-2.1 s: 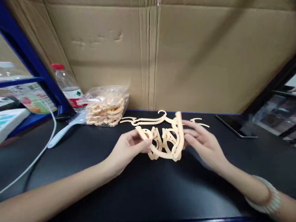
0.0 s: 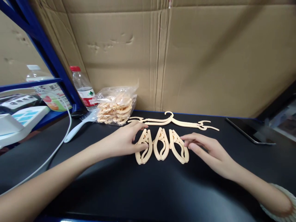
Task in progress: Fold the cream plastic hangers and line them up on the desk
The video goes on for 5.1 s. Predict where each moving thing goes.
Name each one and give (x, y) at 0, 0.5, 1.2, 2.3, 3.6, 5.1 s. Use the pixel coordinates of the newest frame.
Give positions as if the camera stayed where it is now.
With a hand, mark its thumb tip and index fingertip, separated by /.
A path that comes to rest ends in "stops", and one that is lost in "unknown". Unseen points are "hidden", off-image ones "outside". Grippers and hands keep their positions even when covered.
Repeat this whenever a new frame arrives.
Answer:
cream folding plastic hanger: (144, 147) (150, 142) (155, 141) stops
cream folding plastic hanger: (179, 147) (181, 143) (187, 141) stops
cream folding plastic hanger: (170, 121) (170, 121) (170, 121) (175, 112) (169, 118) (172, 154)
left hand: (147, 146)/(148, 129) (152, 158)/(158, 144) (145, 129)/(147, 119) (145, 123)/(150, 117) (147, 126)/(145, 118) (165, 149)/(163, 149)
right hand: (190, 144)/(181, 140) (184, 168)/(173, 143) (205, 122)/(199, 121) (204, 124)/(203, 124) (199, 130)/(197, 121) (185, 167)/(169, 155)

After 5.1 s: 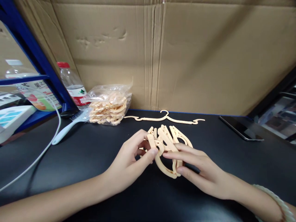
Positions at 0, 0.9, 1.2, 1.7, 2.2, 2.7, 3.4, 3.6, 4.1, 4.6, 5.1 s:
cream folding plastic hanger: (165, 136) (165, 136) (165, 136) (168, 138) (171, 136) stops
cream folding plastic hanger: (181, 139) (181, 139) (179, 141) (181, 136) (187, 137) stops
cream folding plastic hanger: (166, 154) (130, 143) (130, 147) (136, 138) (139, 139) stops
cream folding plastic hanger: (166, 117) (166, 117) (166, 117) (166, 117) (166, 117) (167, 118) (177, 99) (169, 105) (160, 118) (164, 118) (165, 119)
left hand: (159, 149)/(157, 150) (137, 130)/(135, 130) (142, 149)/(144, 131) (158, 175)/(158, 143) (140, 127)/(141, 123) (137, 125)/(143, 118) (137, 122)/(133, 112) (136, 121)/(131, 108) (149, 138)/(151, 129) (145, 132)/(145, 128) (145, 132)/(144, 126)
right hand: (179, 167)/(163, 156) (189, 137)/(179, 135) (183, 146)/(173, 138) (175, 165)/(166, 141) (193, 123)/(189, 120) (188, 123)/(185, 122) (199, 117)/(199, 118) (196, 122)/(194, 123) (191, 128)/(186, 126) (201, 121)/(194, 122) (201, 120)/(196, 120)

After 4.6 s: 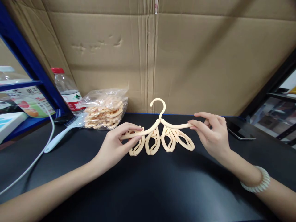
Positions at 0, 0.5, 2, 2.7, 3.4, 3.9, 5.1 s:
cream folding plastic hanger: (153, 142) (153, 142) (153, 142) (153, 142) (153, 142) (153, 142) (152, 124)
cream folding plastic hanger: (168, 140) (168, 140) (168, 140) (168, 140) (168, 140) (168, 140) (165, 124)
cream folding plastic hanger: (184, 139) (184, 139) (184, 139) (184, 139) (184, 139) (184, 139) (177, 124)
cream folding plastic hanger: (136, 144) (136, 144) (136, 144) (136, 144) (136, 144) (136, 144) (139, 124)
cream folding plastic hanger: (160, 121) (161, 122) (165, 150) (162, 168) (195, 128) (197, 136) (190, 126)
left hand: (142, 136)/(142, 132) (141, 135)/(140, 130) (149, 141)/(146, 137) (158, 153)/(156, 156) (148, 143)/(148, 138) (146, 153)/(154, 146) (156, 146)/(158, 130)
right hand: (196, 123)/(189, 124) (195, 122)/(191, 122) (188, 130)/(191, 133) (174, 179)/(159, 172) (198, 119)/(192, 121) (191, 131)/(194, 134) (171, 132)/(166, 125)

